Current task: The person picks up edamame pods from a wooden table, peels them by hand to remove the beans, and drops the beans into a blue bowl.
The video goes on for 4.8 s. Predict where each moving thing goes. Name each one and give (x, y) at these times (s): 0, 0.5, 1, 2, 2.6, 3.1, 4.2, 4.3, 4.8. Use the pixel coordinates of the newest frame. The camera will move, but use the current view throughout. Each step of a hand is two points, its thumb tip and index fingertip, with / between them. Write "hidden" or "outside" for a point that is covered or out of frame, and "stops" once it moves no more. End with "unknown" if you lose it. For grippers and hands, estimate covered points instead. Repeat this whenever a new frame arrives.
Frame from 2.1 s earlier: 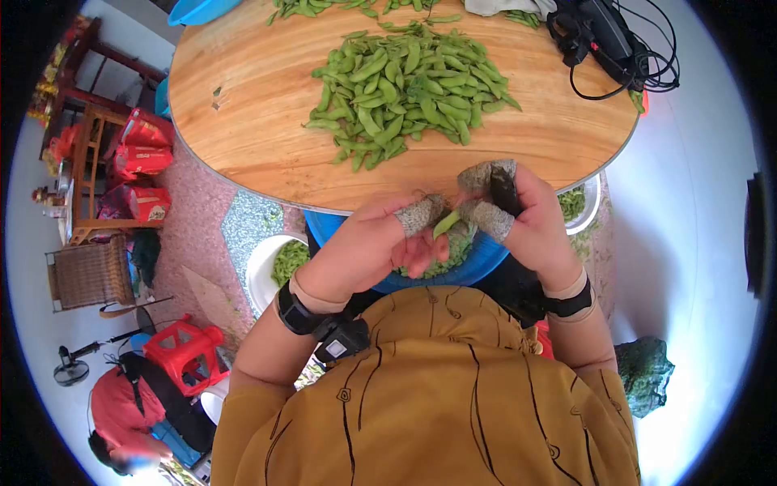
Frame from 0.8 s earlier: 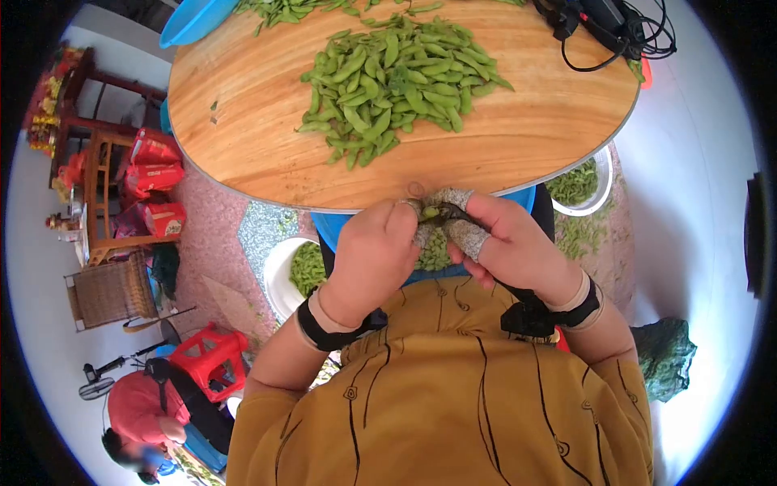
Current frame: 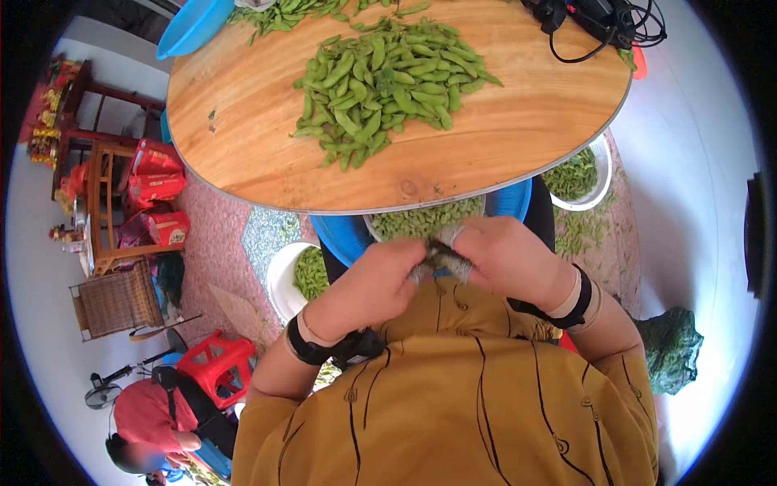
small black knife: (448, 253) (457, 244) (445, 239) (454, 152) (444, 212) (450, 247) (436, 257) (440, 241) (451, 177)
green edamame pod: (430, 259) (407, 244) (417, 271) hidden hidden hidden hidden hidden hidden
green edamame pod: hidden hidden hidden (413, 162) (422, 212) (415, 211) (357, 262) hidden hidden
green edamame pod: hidden hidden hidden hidden (437, 174) (437, 174) (437, 174) (437, 174) (421, 194)
left hand: (422, 270)/(423, 262) (393, 256)/(405, 255) (395, 274)/(396, 270) (393, 196)/(405, 182) (408, 245)/(414, 233) (401, 242)/(401, 222) (343, 283)/(358, 266) (314, 284)/(322, 270) (408, 241)/(413, 209)
right hand: (458, 264)/(454, 242) (456, 260)/(462, 243) (427, 267)/(434, 259) (441, 169)/(432, 158) (440, 226)/(418, 216) (429, 235)/(416, 234) (443, 267)/(446, 248) (435, 252)/(440, 234) (439, 201)/(458, 189)

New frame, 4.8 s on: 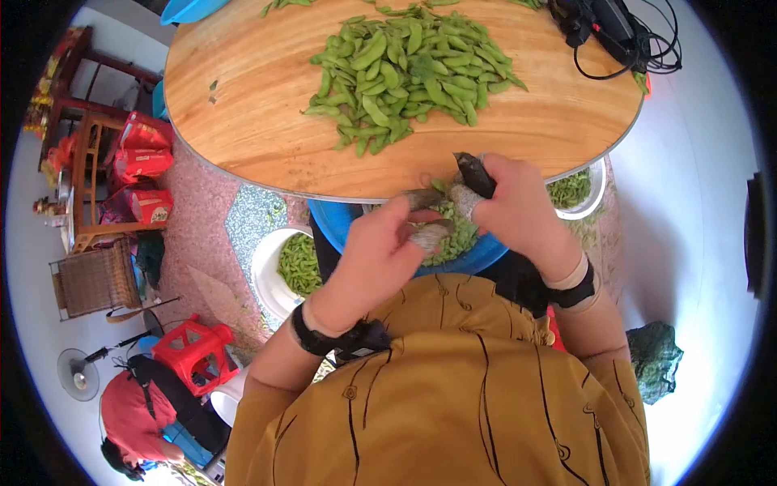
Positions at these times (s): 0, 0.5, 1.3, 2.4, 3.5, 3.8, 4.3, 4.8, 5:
small black knife: (475, 175) (484, 152) (474, 194) (470, 221) (462, 230) (453, 239) (460, 246) (406, 119) (456, 144)
green edamame pod: (442, 188) (450, 176) (436, 230) (443, 220) (441, 237) (407, 237) hidden hidden hidden
left hand: (426, 236)/(434, 204) (415, 213)/(426, 186) (417, 233)/(435, 236) (422, 242)/(426, 226) (419, 252)/(437, 245) (398, 248)/(400, 247) (396, 278)/(397, 269) (315, 264)/(306, 256) (371, 219)/(377, 196)
right hand: (460, 198)/(479, 188) (459, 163)/(474, 160) (452, 218)/(443, 205) (467, 240)/(444, 226) (456, 249)/(463, 227) (464, 251)/(461, 231) (444, 264)/(444, 250) (390, 130)/(403, 110) (429, 165)/(435, 143)

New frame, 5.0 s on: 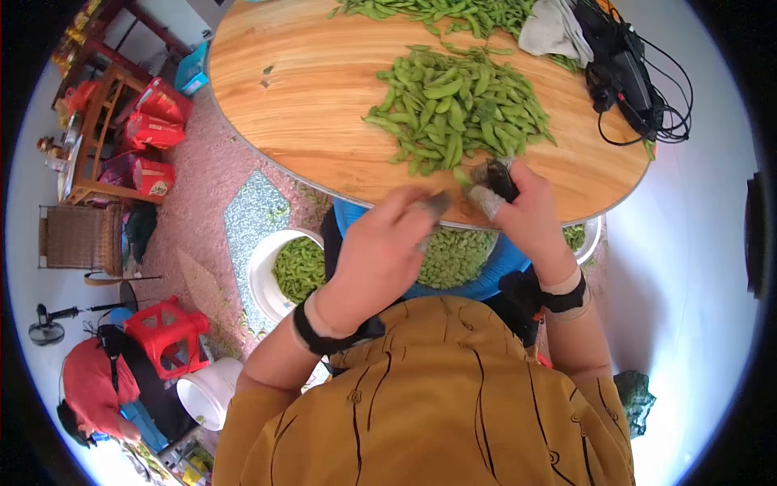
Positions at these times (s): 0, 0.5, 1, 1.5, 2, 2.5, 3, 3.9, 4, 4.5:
small black knife: (501, 181) (531, 200) (524, 219) (520, 244) (508, 255) (506, 261) (492, 275) (508, 262) stops
green edamame pod: (463, 177) (497, 183) (498, 205) (485, 239) (478, 255) (472, 259) (461, 310) (439, 238) (391, 255) hidden
left hand: (425, 232)/(437, 212) (482, 201)/(483, 199) (477, 224)/(487, 215) (479, 263)/(478, 244) (459, 249)/(477, 247) (456, 246)/(471, 247) (443, 293)/(462, 295) (427, 261)/(444, 254) (385, 269)/(377, 267) (467, 283)/(463, 273)
right hand: (477, 194)/(483, 177) (525, 215)/(515, 183) (523, 236)/(503, 201) (514, 245)/(495, 241) (506, 263)/(487, 258) (502, 276)/(489, 265) (485, 287)/(491, 271) (490, 277)/(487, 264) (490, 275)/(483, 267) (492, 268)/(484, 256)

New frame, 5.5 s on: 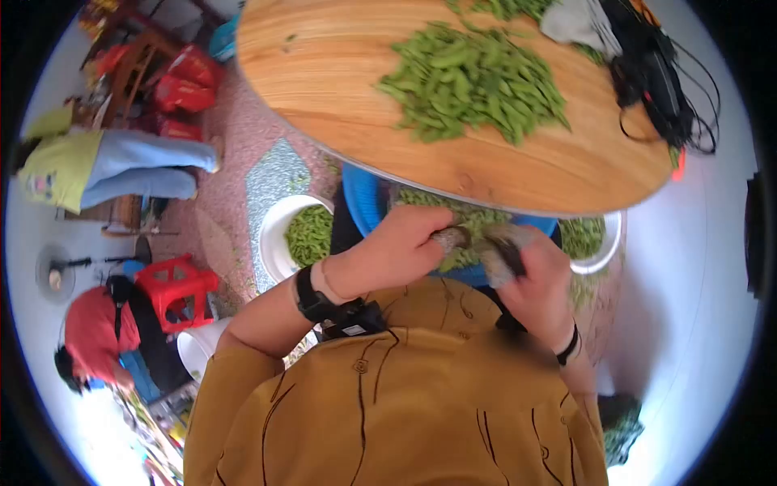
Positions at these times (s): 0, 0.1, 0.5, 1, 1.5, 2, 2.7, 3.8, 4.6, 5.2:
small black knife: (507, 254) (502, 249) (483, 249) (502, 236) (513, 250) (506, 235) (503, 251) (472, 245) (496, 242) (481, 246)
green edamame pod: (469, 241) (454, 265) (439, 273) (458, 239) (465, 270) (477, 221) (477, 239) (454, 258) (439, 251) hidden
left hand: (445, 242)/(449, 237) (440, 254)/(452, 249) (422, 260)/(440, 259) (444, 234)/(459, 209) (456, 252)/(471, 257) (454, 234)/(467, 222) (468, 257)/(472, 248) (438, 257)/(449, 262) (439, 224)/(453, 208) (436, 225)/(450, 221)
right hand: (497, 248)/(505, 228) (484, 255)/(492, 237) (467, 260)/(480, 247) (472, 250)/(475, 230) (487, 259)/(490, 229) (496, 254)/(489, 224) (501, 253)/(484, 249) (469, 260)/(483, 248) (487, 255)/(495, 245) (466, 248)/(470, 232)

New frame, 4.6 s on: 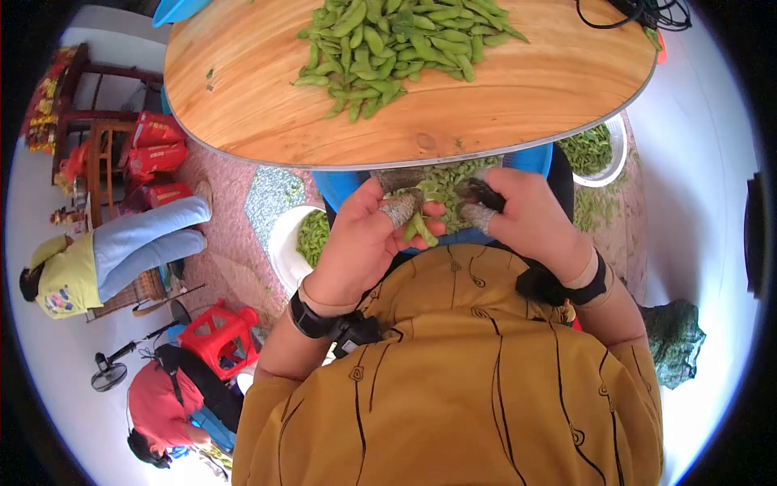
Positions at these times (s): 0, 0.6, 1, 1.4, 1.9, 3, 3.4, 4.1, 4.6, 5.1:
small black knife: (484, 194) (465, 207) (486, 185) (476, 209) (468, 200) (458, 132) (458, 155) (470, 190) (485, 183) (487, 147)
green edamame pod: hidden (428, 204) (436, 201) (444, 207) (442, 205) hidden hidden hidden hidden hidden
green edamame pod: hidden hidden hidden hidden hidden (417, 151) (419, 143) (454, 182) hidden hidden
left hand: (408, 201)/(421, 175) (411, 200)/(427, 189) (437, 224)/(448, 220) (432, 217)/(448, 208) (430, 222)/(449, 212) (380, 177)/(376, 150) (403, 175)/(423, 154) (430, 190)/(445, 187) (450, 191)/(466, 195) (442, 159)/(452, 165)
right hand: (479, 212)/(485, 198) (450, 215)/(447, 197) (459, 201)/(447, 192) (478, 230)/(451, 194) (473, 225)/(442, 198) (441, 151)/(434, 130) (461, 183)/(436, 141) (472, 202)/(465, 176) (470, 194)/(456, 170) (468, 184)/(450, 162)

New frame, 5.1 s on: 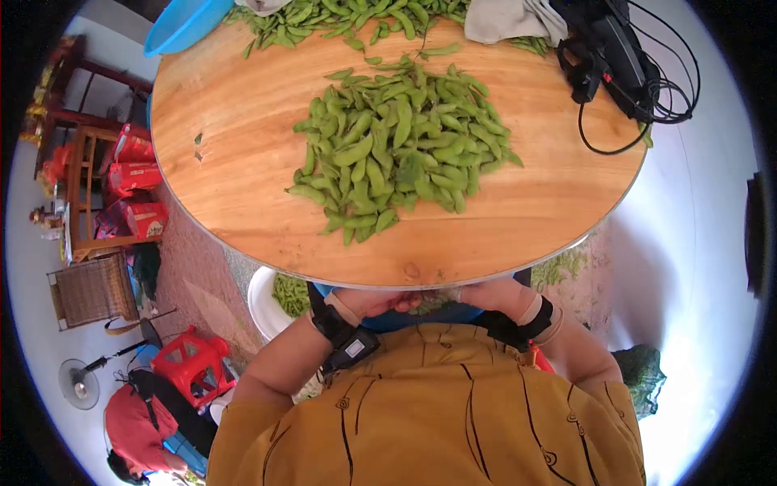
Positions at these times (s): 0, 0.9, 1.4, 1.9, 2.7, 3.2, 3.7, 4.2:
small black knife: (465, 269) (477, 211) (487, 324) (443, 334) (448, 313) (443, 314) (452, 318) (453, 307)
green edamame pod: hidden hidden hidden (424, 328) (425, 309) (420, 309) (422, 309) (409, 314)
left hand: (423, 268)/(431, 269) (411, 332)/(407, 325) (417, 307)/(420, 321) (411, 326)/(423, 326) (401, 325)/(407, 315) (397, 324)/(398, 319) (403, 319)/(410, 303) (391, 332)/(409, 325)
right hand: (444, 290)/(430, 266) (471, 220)/(488, 208) (483, 312)/(481, 297) (448, 331)/(442, 321) (445, 328)/(425, 312) (440, 331)/(421, 323) (451, 332)/(435, 330) (455, 320)/(459, 309)

